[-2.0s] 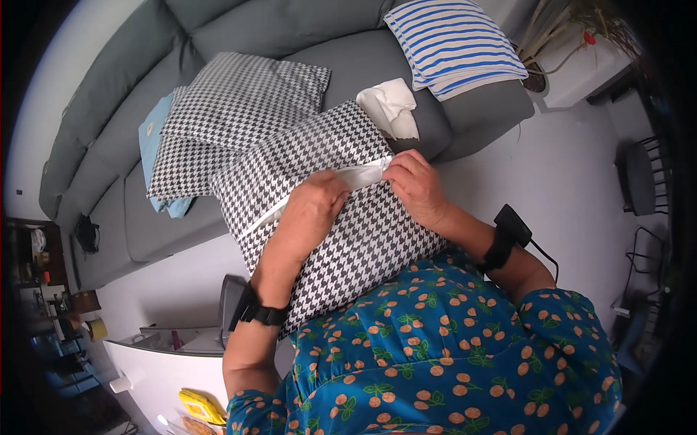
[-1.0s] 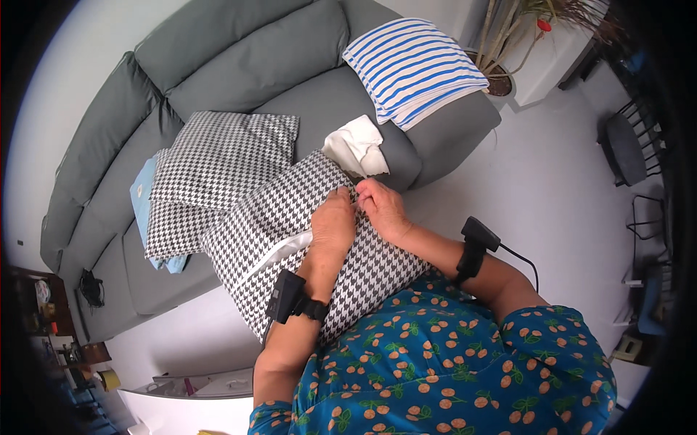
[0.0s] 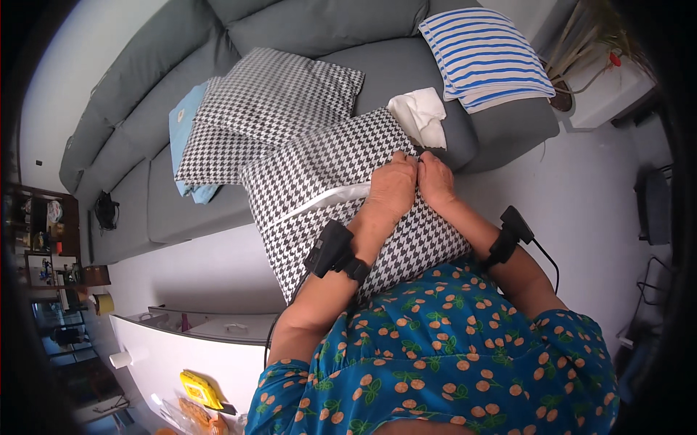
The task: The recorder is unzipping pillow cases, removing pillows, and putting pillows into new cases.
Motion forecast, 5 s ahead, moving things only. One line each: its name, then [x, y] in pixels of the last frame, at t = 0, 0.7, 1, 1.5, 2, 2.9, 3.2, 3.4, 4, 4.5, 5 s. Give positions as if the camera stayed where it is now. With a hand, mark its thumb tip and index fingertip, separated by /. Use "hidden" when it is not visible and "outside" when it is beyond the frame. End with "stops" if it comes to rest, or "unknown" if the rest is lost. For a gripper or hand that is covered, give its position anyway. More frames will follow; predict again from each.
black-and-white houndstooth pillow: [351, 204] [350, 208] [348, 213] [343, 214] [350, 212] [348, 214] [346, 212] [354, 208] [363, 179] [462, 26] [491, 42]
left hand: [405, 177]/[407, 167] [321, 202]/[320, 196] [277, 216]/[275, 217] [265, 229]/[271, 231] [284, 225]/[259, 208] [275, 228]/[270, 232] [270, 233]/[265, 235] [275, 234]/[266, 225] [280, 202]/[277, 190] [292, 185]/[298, 178] [287, 187]/[295, 181]
right hand: [417, 163]/[423, 164] [412, 160]/[422, 165] [416, 160]/[424, 163] [421, 156]/[426, 158] [404, 168]/[400, 160] [399, 166]/[412, 162] [401, 163]/[415, 156] [395, 161]/[400, 156] [417, 146]/[407, 128] [514, 34]/[512, 26] [506, 74]/[513, 82]

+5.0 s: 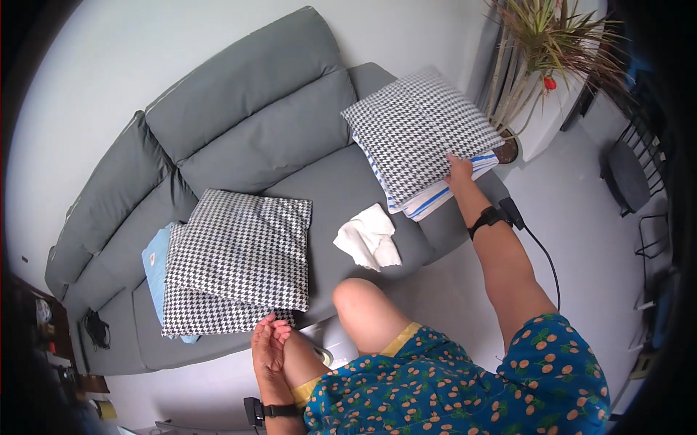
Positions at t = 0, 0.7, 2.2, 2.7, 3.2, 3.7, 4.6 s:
black-and-white houndstooth pillow: [247, 248] [247, 248] [383, 318] [332, 337] [324, 346] [320, 347] [315, 350]
left hand: [265, 324]/[271, 316] [268, 313]/[264, 306] [315, 330]/[298, 316] [288, 358]/[246, 331] [288, 365]/[263, 349] [272, 358]/[273, 362] [265, 359]/[266, 361]
right hand: [444, 154]/[453, 156] [426, 215]/[426, 209] [417, 245]/[410, 242] [383, 281]/[376, 233] [327, 278]/[320, 264] [305, 300]/[303, 297] [285, 351]/[289, 349]

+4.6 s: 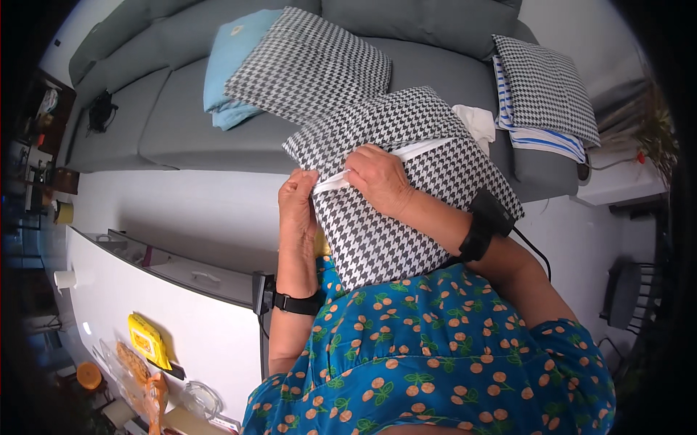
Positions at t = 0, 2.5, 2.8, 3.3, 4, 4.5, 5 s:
left hand: [315, 174]/[315, 175] [384, 167]/[392, 157] [386, 173]/[398, 158] [359, 151]/[350, 151] [362, 161]/[357, 161] [366, 166]/[357, 164] [341, 160]/[335, 158]
right hand: [349, 173]/[356, 173] [404, 217]/[423, 197] [408, 218]/[425, 204] [410, 217]/[423, 203] [356, 122]/[358, 112] [387, 120]/[389, 110] [399, 123]/[400, 110]

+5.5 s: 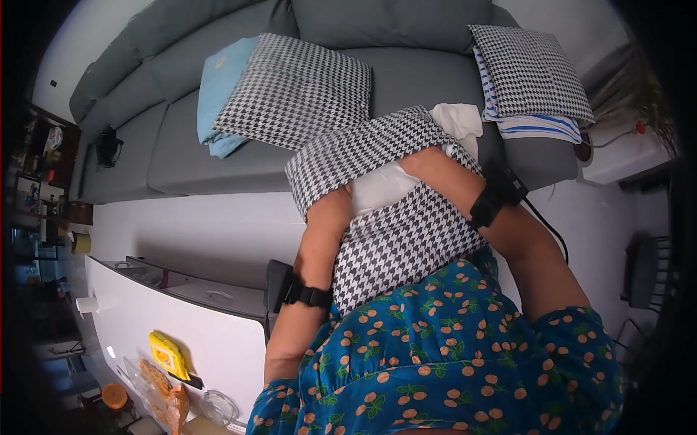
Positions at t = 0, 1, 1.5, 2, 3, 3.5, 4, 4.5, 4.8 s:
black-and-white houndstooth pillow: [387, 207] [391, 203] [387, 186] [403, 170] [399, 176] [395, 176] [400, 174] [396, 183] [391, 190]
left hand: [345, 180]/[338, 176] [371, 238]/[361, 225] [384, 216]/[376, 229] [419, 234]/[436, 173] [414, 204]/[416, 192] [403, 192]/[401, 185] [402, 168]/[399, 158] [384, 130]/[389, 142] [402, 131]/[396, 130]
right hand: [388, 146]/[390, 129] [481, 192]/[492, 170] [477, 140]/[475, 116] [478, 133]/[466, 142] [475, 175]/[462, 181] [483, 196]/[473, 204] [481, 199]/[475, 205] [474, 208]/[471, 213] [475, 209]/[472, 217]

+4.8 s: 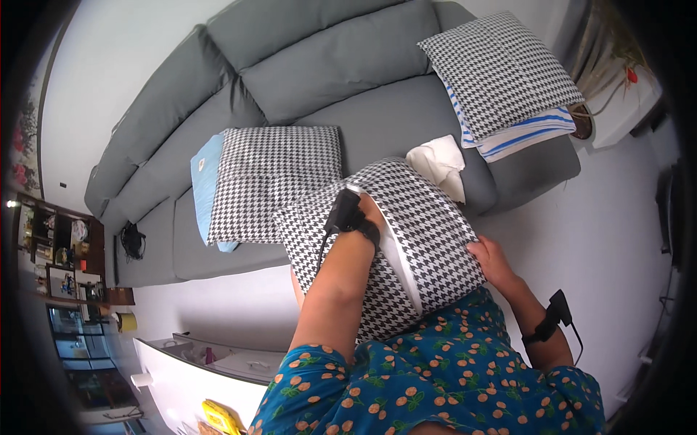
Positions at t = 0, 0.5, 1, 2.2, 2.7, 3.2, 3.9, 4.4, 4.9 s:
black-and-white houndstooth pillow: [383, 248] [382, 243] [373, 249] [376, 250] [375, 247] [374, 249] [373, 254] [371, 263] [370, 266]
left hand: [380, 187]/[377, 184] [376, 194]/[370, 189] [351, 194]/[332, 183] [429, 296]/[440, 274] [440, 291]/[453, 271] [411, 307]/[425, 297] [381, 291]/[397, 276] [375, 323]/[385, 315] [375, 327]/[383, 325]
right hand: [469, 244]/[470, 249] [470, 244]/[470, 244] [467, 237]/[469, 241] [467, 221]/[462, 225] [461, 218]/[457, 222] [456, 233]/[468, 234] [458, 227]/[469, 233] [446, 240]/[449, 215] [414, 301]/[420, 293]

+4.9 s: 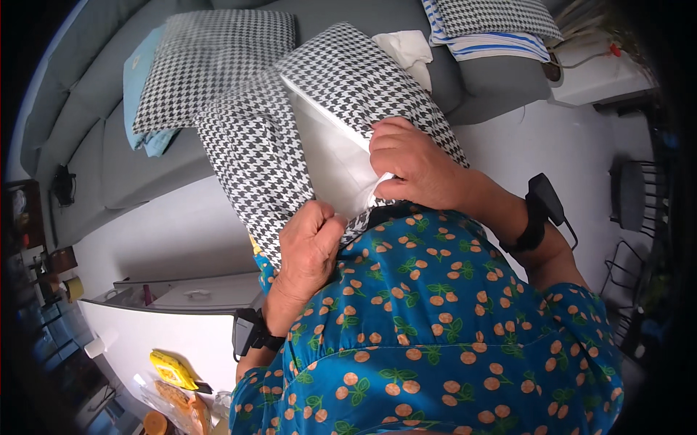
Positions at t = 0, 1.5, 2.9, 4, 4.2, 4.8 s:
black-and-white houndstooth pillow: [325, 141] [327, 151] [333, 155] [336, 152] [335, 152] [320, 147]
left hand: [331, 225]/[342, 221] [264, 99]/[263, 101] [257, 105]/[260, 93] [263, 90]/[275, 68] [269, 91]/[284, 72] [249, 81]/[250, 74]
right hand: [382, 189]/[390, 177] [313, 147]/[297, 135] [289, 83]/[294, 80] [280, 77]/[281, 79] [282, 76]/[279, 79] [363, 187]/[366, 191]

